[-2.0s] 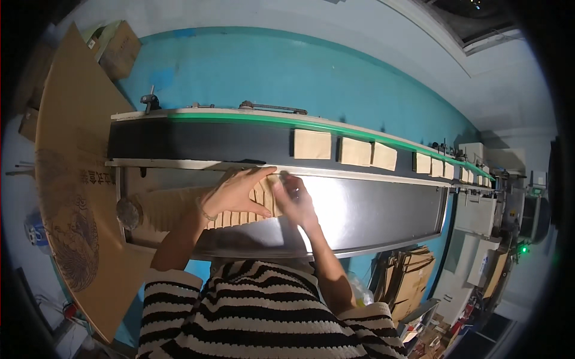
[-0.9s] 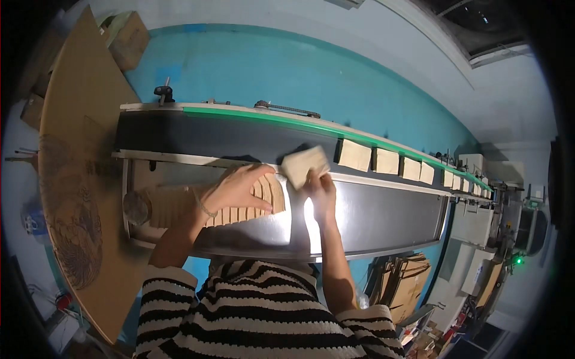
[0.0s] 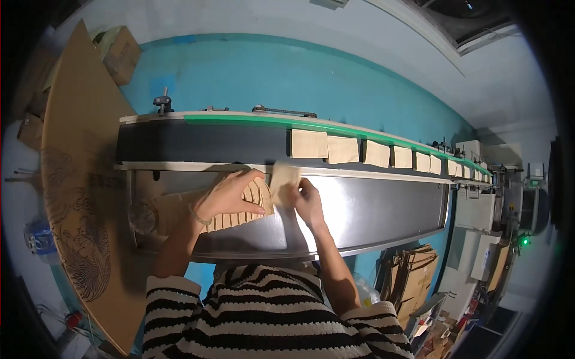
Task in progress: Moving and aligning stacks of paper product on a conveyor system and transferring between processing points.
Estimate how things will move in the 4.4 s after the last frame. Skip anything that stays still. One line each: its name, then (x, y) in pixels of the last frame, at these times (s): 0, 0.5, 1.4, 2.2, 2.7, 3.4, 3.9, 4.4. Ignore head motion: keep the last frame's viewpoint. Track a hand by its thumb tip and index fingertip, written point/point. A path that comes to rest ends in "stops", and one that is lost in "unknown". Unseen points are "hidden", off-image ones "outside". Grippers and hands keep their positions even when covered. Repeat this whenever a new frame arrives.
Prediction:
first row of tan paper stacks: (217, 211) (212, 215) (205, 214) (204, 219) (200, 218) (192, 223) (187, 221) (183, 223)
small tan paper stack: (285, 184) (305, 147) (305, 147) (305, 147) hidden hidden hidden hidden
small tan paper stack: hidden (271, 145) (359, 179) (359, 179) (359, 179) hidden hidden hidden
small tan paper stack: hidden hidden hidden (233, 218) (312, 192) stops
small tan paper stack: hidden hidden hidden hidden (241, 209) (379, 175) stops
small tan paper stack: hidden hidden hidden hidden hidden hidden (213, 169) (290, 212)
left hand: (262, 212)/(264, 177) (257, 217)/(256, 182) (249, 217)/(250, 180) (236, 223)/(236, 189) (228, 224)/(232, 189) (223, 223)/(219, 191) (216, 223)/(215, 192) (209, 228)/(210, 196)
right hand: (290, 187)/(290, 186) (269, 148)/(261, 154) (247, 195)/(261, 186) (254, 202)/(258, 199) (246, 199)/(248, 199) (256, 181)/(256, 183) (253, 176)/(251, 178) (253, 166)/(249, 169)

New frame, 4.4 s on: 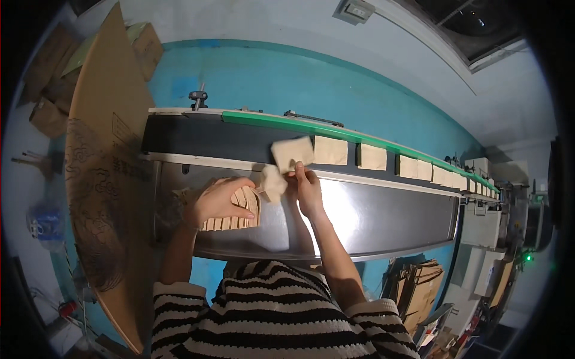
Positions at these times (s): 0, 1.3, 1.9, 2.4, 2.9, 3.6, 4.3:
first row of tan paper stacks: (225, 212) (216, 209) (223, 209) (227, 205) (239, 199) (223, 198) (225, 193)
small tan paper stack: (292, 153) (363, 160) (363, 160) (363, 160) (363, 160) hidden hidden
left hand: (252, 218)/(254, 188) (221, 229)/(204, 210) (225, 228)/(201, 217) (248, 218)/(210, 188) (256, 209)/(232, 181) (239, 207)/(219, 182) (239, 202)/(220, 179)
right hand: (297, 163)/(290, 167) (241, 204)/(244, 207) (237, 209)/(249, 202) (248, 196)/(252, 194) (258, 193)/(260, 195) (265, 187)/(262, 185) (264, 194)/(262, 199)

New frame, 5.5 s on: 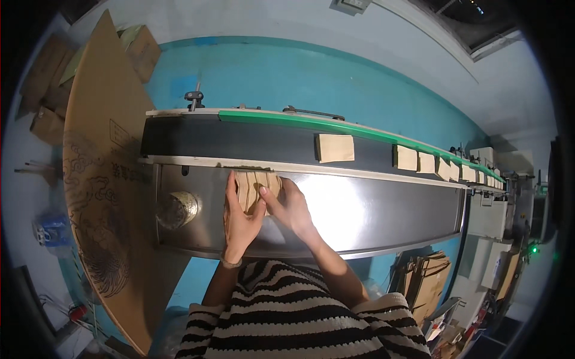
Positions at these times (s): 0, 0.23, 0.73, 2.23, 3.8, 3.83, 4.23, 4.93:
small tan paper stack: hidden (277, 200) (344, 147) (408, 165) (458, 166) (458, 166) hidden hidden
small tan paper stack: hidden hidden hidden (297, 133) (375, 153) (375, 153) (375, 153) hidden
left hand: (264, 202)/(235, 173) (262, 204)/(227, 175) (270, 200)/(252, 179) (302, 149)/(310, 131) (368, 174)/(361, 170) (369, 174)/(363, 170) (298, 298)/(295, 293) outside
right hand: (265, 189)/(278, 183) (276, 191)/(279, 192) (276, 189)/(276, 189) (414, 161)/(420, 163) (427, 175)/(425, 173) (413, 177)/(412, 173) (367, 198)/(367, 194) outside

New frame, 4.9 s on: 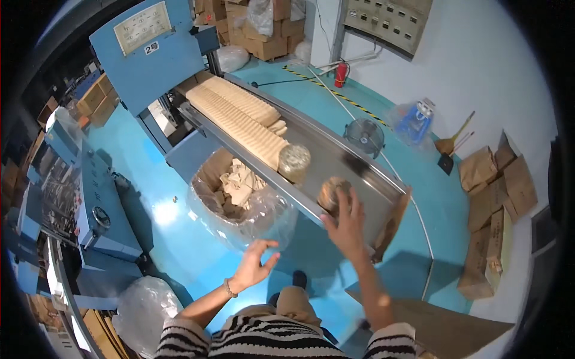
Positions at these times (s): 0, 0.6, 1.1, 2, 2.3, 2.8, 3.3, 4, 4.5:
second row of tan paper stacks: (247, 130) (247, 130) (247, 130) (240, 130) (239, 127) (238, 130) (253, 129) (267, 145) (271, 146)
brown cylindrical weight: (334, 195) (340, 157) (286, 128) stops
silver-topped cylindrical weight: (294, 162) (294, 162) (294, 164) (333, 163) stops
left hand: (277, 258)/(276, 247) (286, 121)/(288, 112) (272, 142)/(277, 124) (199, 97)/(188, 100) (202, 97)/(194, 98) (200, 98)/(194, 100) (224, 97)/(219, 95) (235, 100)/(231, 99) (240, 131)/(248, 110)
right hand: (325, 217)/(340, 194) (337, 157)/(343, 130) (287, 151)/(294, 119) (288, 143)/(286, 156) (263, 148)/(280, 149) (258, 151)/(279, 146) (266, 141)/(285, 126) (309, 162)/(334, 165) (285, 162)/(310, 147)

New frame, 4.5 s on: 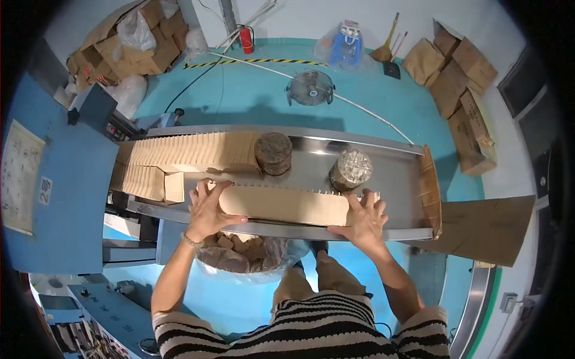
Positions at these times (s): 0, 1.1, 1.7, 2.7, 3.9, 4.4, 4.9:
second row of tan paper stacks: (286, 206) (481, 327) (478, 313) (487, 317) (491, 308) (491, 304) (493, 301)
left hand: (243, 222)/(227, 185) (473, 309)/(487, 299) (489, 281)/(485, 274) (477, 336)/(477, 335) (481, 325)/(482, 325) (482, 322)/(483, 321) (484, 319)/(485, 318)
right hand: (334, 229)/(348, 192) (464, 349)/(475, 345) (465, 351)/(458, 351) (474, 338)/(470, 336) (478, 328)/(474, 328) (479, 325)/(474, 324) (480, 321)/(475, 322)

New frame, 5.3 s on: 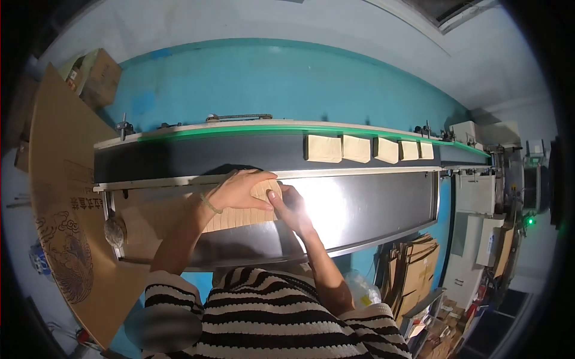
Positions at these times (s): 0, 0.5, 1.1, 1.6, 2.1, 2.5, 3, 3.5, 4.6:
second row of tan paper stacks: (203, 212) (197, 215) (191, 221) (184, 221) (184, 221) (180, 222) (179, 222) (173, 226) (164, 224)
small tan paper stack: (269, 192) (354, 169) (354, 169) (354, 169) (354, 169) (354, 169) (354, 169) hidden hidden
small tan paper stack: hidden (250, 201) (317, 168) (317, 168) (317, 168) (317, 168) (317, 168) (317, 168) hidden
small tan paper stack: hidden hidden (235, 218) (294, 168) stops
small tan paper stack: hidden hidden hidden (215, 212) (299, 172) stops
small tan paper stack: hidden hidden hidden hidden hidden (245, 204) (285, 159) stops
left hand: (270, 209)/(276, 177) (263, 214)/(266, 184) (248, 220)/(252, 187) (242, 219)/(246, 186) (238, 219)/(242, 189) (230, 218)/(234, 185) (230, 220)/(232, 191) (218, 223)/(222, 190) (203, 221)/(205, 190)
right hand: (271, 193)/(275, 190) (264, 197)/(269, 197) (257, 198)/(256, 200) (245, 201)/(255, 198) (251, 190)/(255, 192) (244, 197)/(243, 203) (239, 196)/(246, 196) (236, 190)/(242, 193) (215, 202)/(219, 203)

